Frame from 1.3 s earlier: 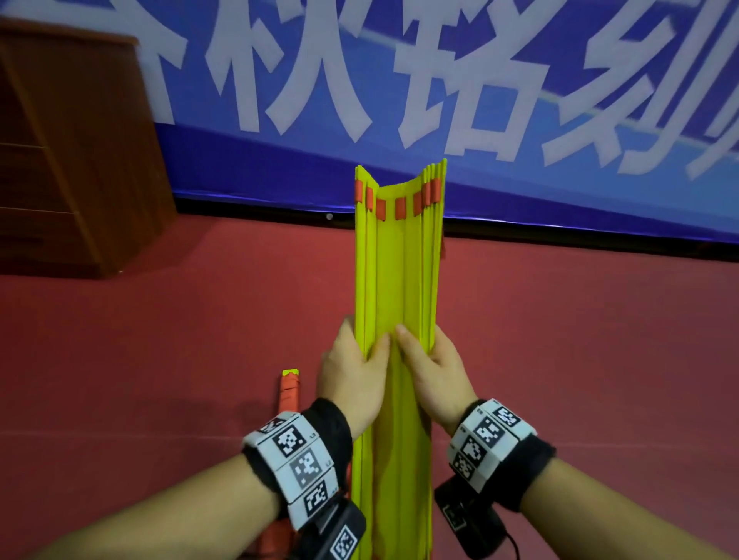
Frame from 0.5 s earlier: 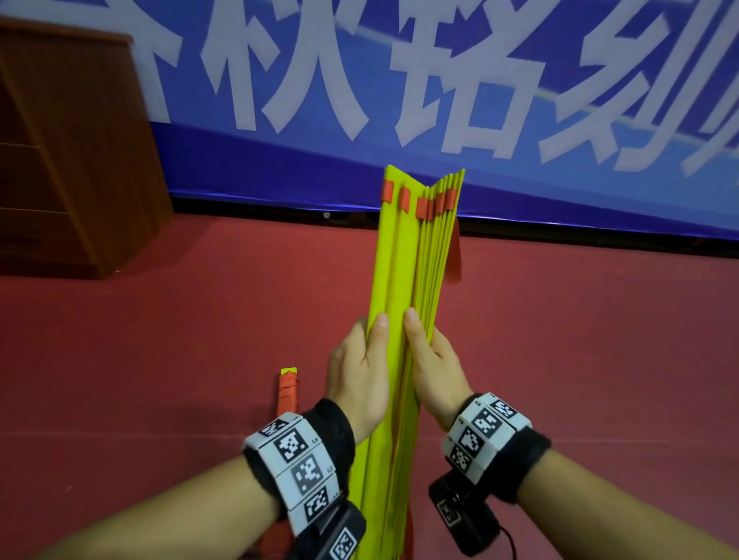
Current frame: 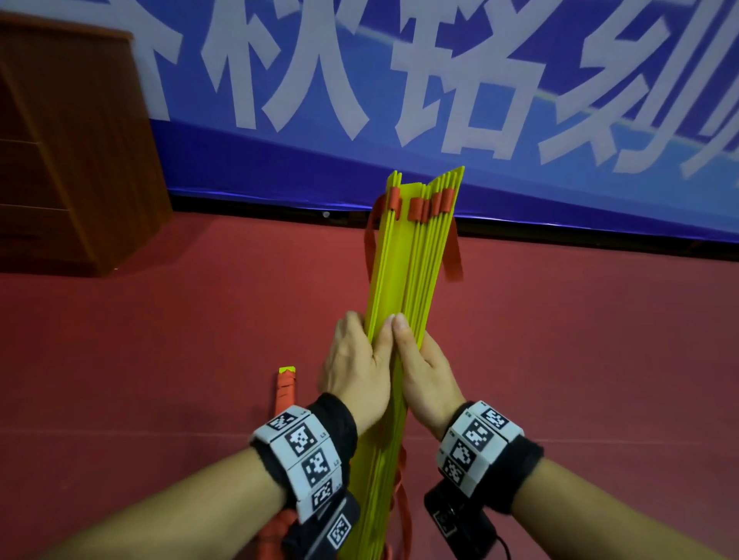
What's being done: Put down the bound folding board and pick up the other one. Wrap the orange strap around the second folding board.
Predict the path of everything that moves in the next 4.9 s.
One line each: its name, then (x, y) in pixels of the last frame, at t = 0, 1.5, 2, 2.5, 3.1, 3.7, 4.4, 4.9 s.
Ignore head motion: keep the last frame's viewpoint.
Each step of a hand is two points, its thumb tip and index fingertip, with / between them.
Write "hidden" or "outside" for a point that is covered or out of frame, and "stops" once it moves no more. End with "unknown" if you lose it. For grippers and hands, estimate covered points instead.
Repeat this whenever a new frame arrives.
yellow slatted folding board: (395, 358) (526, 341) (569, 340) (546, 345) (497, 340) (485, 391) (471, 398) (438, 409)
long orange strap: (375, 237) (420, 336) (416, 385) (424, 377) (390, 343) (389, 368) (396, 350) (395, 351)
left hand: (392, 312)/(369, 314) (444, 330)/(437, 319) (432, 437)/(416, 362) (436, 425)/(421, 376) (387, 382)/(383, 339) (382, 397)/(383, 358) (415, 359)/(390, 354) (412, 362)/(398, 354)
right hand: (400, 310)/(375, 325) (519, 289)/(511, 315) (636, 285)/(591, 304) (559, 285)/(546, 304) (506, 305)/(463, 357) (401, 412)/(389, 348) (420, 408)/(430, 378) (399, 425)/(417, 388)

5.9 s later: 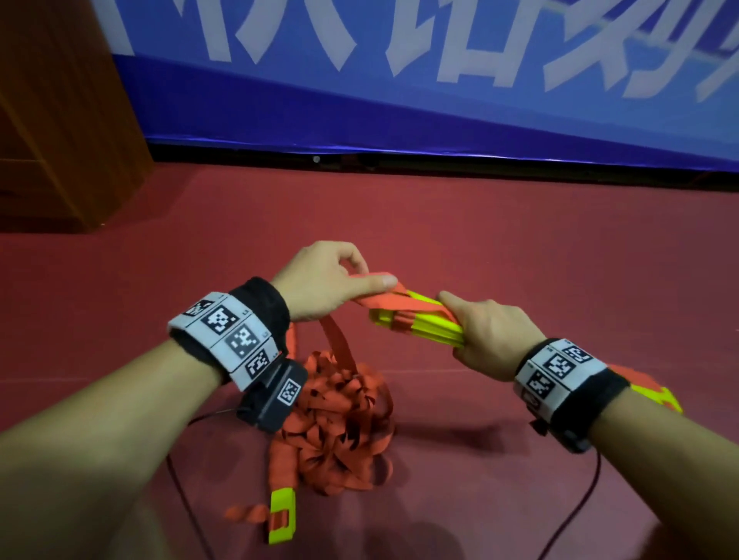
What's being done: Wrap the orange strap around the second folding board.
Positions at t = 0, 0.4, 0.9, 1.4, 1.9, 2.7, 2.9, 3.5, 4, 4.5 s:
yellow slatted folding board: (497, 344) (524, 365) (525, 368) (525, 371) (521, 362) (499, 379) (497, 379) (474, 380) (432, 378) (431, 348)
long orange strap: (379, 298) (382, 298) (401, 330) (392, 317) (386, 315) (410, 278) (411, 271) (421, 265) (414, 266) (395, 250)
left hand: (394, 277)/(362, 283) (408, 306)/(369, 298) (404, 309)/(354, 329) (390, 301)/(364, 322) (388, 299)/(371, 308) (406, 265)/(400, 290) (400, 262)/(391, 289) (416, 266)/(412, 256) (432, 256)/(405, 266) (398, 235)/(377, 254)
right hand: (454, 342)/(436, 308) (462, 351)/(445, 324) (460, 353)/(442, 327) (460, 356)/(441, 332) (456, 351)/(443, 321) (442, 341)/(429, 306) (436, 339)/(433, 321) (432, 355)/(407, 335) (407, 358)/(397, 337) (393, 318)/(416, 266)

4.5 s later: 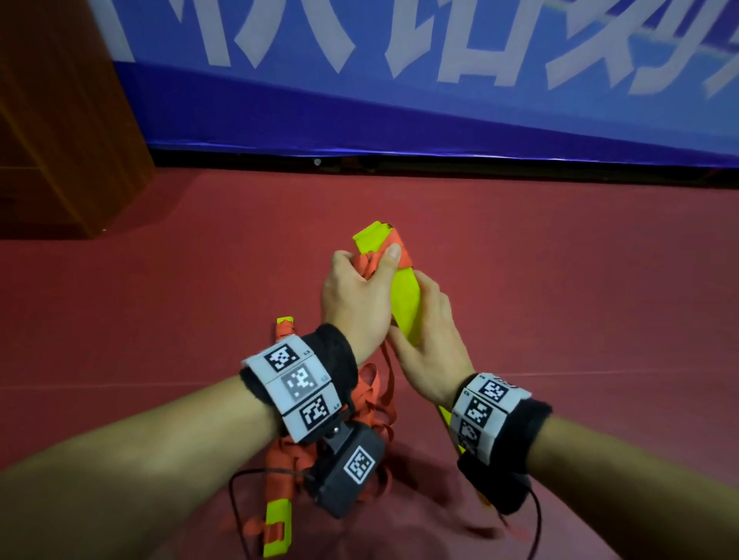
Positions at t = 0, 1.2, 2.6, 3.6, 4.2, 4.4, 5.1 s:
yellow slatted folding board: (425, 358) (478, 373) (444, 366) (422, 369) (438, 357) (438, 357) (437, 348)
long orange strap: (386, 256) (406, 261) (398, 240) (385, 247) (390, 233) (392, 229) (389, 227)
left hand: (389, 242)/(368, 260) (396, 264)/(383, 284) (378, 239)/(387, 239) (389, 234)/(357, 265) (379, 243)/(373, 251) (379, 240)/(370, 245) (369, 244)/(371, 227)
right hand: (386, 327)/(409, 273) (410, 301)/(430, 265) (402, 280)/(392, 282) (386, 298)/(399, 295) (412, 273)/(407, 257) (415, 267)/(406, 258) (419, 267)/(392, 271)

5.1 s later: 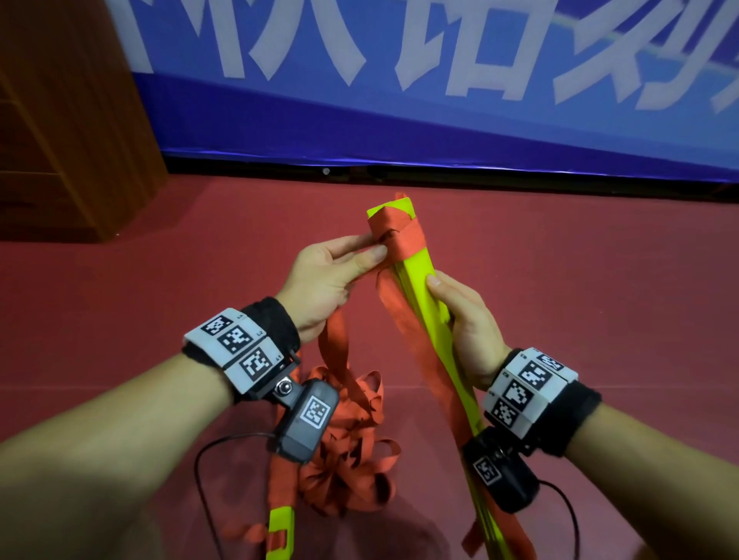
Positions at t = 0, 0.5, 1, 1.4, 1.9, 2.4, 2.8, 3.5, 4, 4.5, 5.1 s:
yellow slatted folding board: (445, 358) (445, 362) (422, 377) (442, 371) (444, 376) (446, 375) (441, 378) (422, 380) (448, 357) (449, 367) (435, 372)
long orange strap: (400, 238) (398, 242) (407, 252) (414, 249) (412, 248) (412, 246) (413, 251) (394, 248) (398, 244) stops
left hand: (379, 255)/(381, 238) (388, 249)/(401, 245) (403, 260)/(401, 254) (409, 264)/(414, 248) (394, 261)/(385, 259) (390, 257)/(377, 259) (399, 260)/(408, 262) (386, 245)/(377, 255) (398, 248)/(390, 244) (386, 255)/(381, 254) (385, 242)/(389, 227)
right hand: (428, 278)/(401, 281) (423, 280)/(390, 294) (376, 323)/(407, 290) (412, 317)/(406, 286) (417, 333)/(417, 308) (424, 337)/(413, 312) (428, 340)/(391, 317) (374, 345)/(411, 279) (410, 310)/(417, 248) (417, 321)/(404, 259) (412, 330)/(389, 272)

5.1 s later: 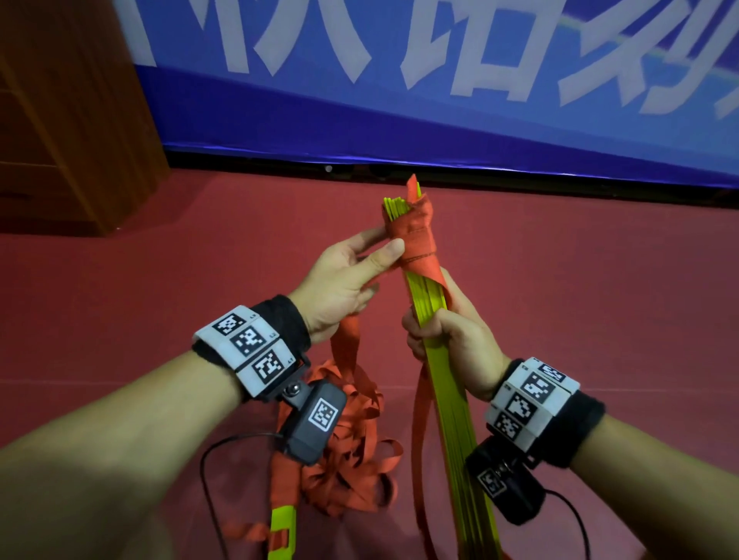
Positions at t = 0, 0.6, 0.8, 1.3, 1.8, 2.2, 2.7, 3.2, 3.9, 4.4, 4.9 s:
yellow slatted folding board: (447, 375) (433, 353) (439, 347) (442, 353) (452, 359) (441, 336) (442, 330) (438, 356) (433, 366) (443, 363) (453, 334)
long orange strap: (413, 240) (404, 237) (401, 233) (410, 224) (409, 228) (412, 228) (412, 223) (407, 230) (390, 233) (391, 235) (402, 221)
left hand: (399, 243)/(401, 227) (398, 233)/(391, 230) (399, 227)/(387, 228) (397, 236)/(384, 219) (400, 243)/(385, 210) (406, 242)/(383, 205) (411, 243)/(385, 201) (396, 248)/(385, 208) (381, 252)/(355, 188) (387, 250)/(363, 199) (398, 243)/(371, 173)
right hand: (423, 332)/(401, 273) (399, 308)/(431, 252) (410, 296)/(427, 246) (419, 289)/(426, 248) (396, 305)/(419, 255) (405, 309)/(454, 251) (419, 296)/(438, 237) (412, 301)/(419, 249) (408, 310)/(403, 258) (397, 315)/(417, 272) (419, 288)/(424, 249)

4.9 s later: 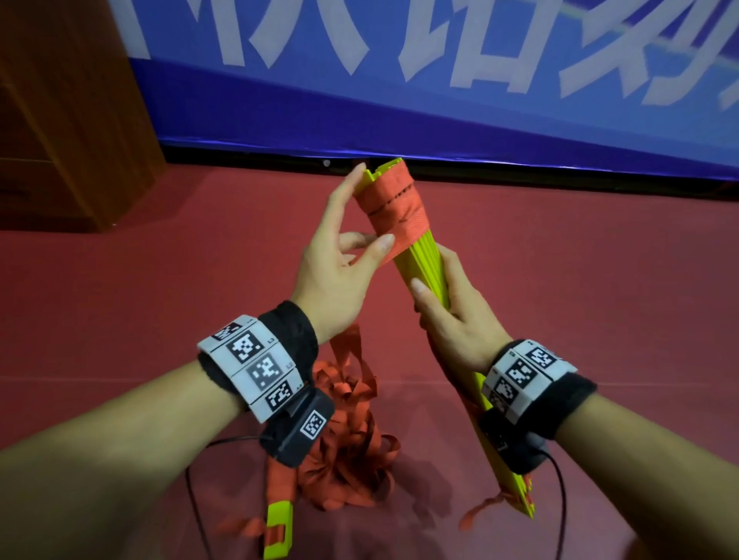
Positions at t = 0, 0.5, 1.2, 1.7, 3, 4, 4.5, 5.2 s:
yellow slatted folding board: (447, 329) (443, 353) (431, 353) (436, 342) (429, 366) (442, 364) (432, 365) (428, 352)
long orange strap: (395, 214) (386, 221) (376, 234) (391, 229) (388, 235) (406, 237) (396, 235) (370, 231)
left hand: (390, 236)/(362, 164) (376, 248)/(356, 193) (380, 250)/(359, 195) (386, 251)/(351, 173) (393, 248)/(370, 182) (405, 256)/(382, 178) (402, 255)/(376, 172) (388, 244)/(355, 177)
right hand: (413, 282)/(418, 242) (408, 295)/(418, 235) (388, 330)/(410, 252) (404, 314)/(434, 235) (388, 331)/(410, 239) (414, 304)/(426, 237) (389, 315)/(408, 241) (385, 315)/(410, 244)

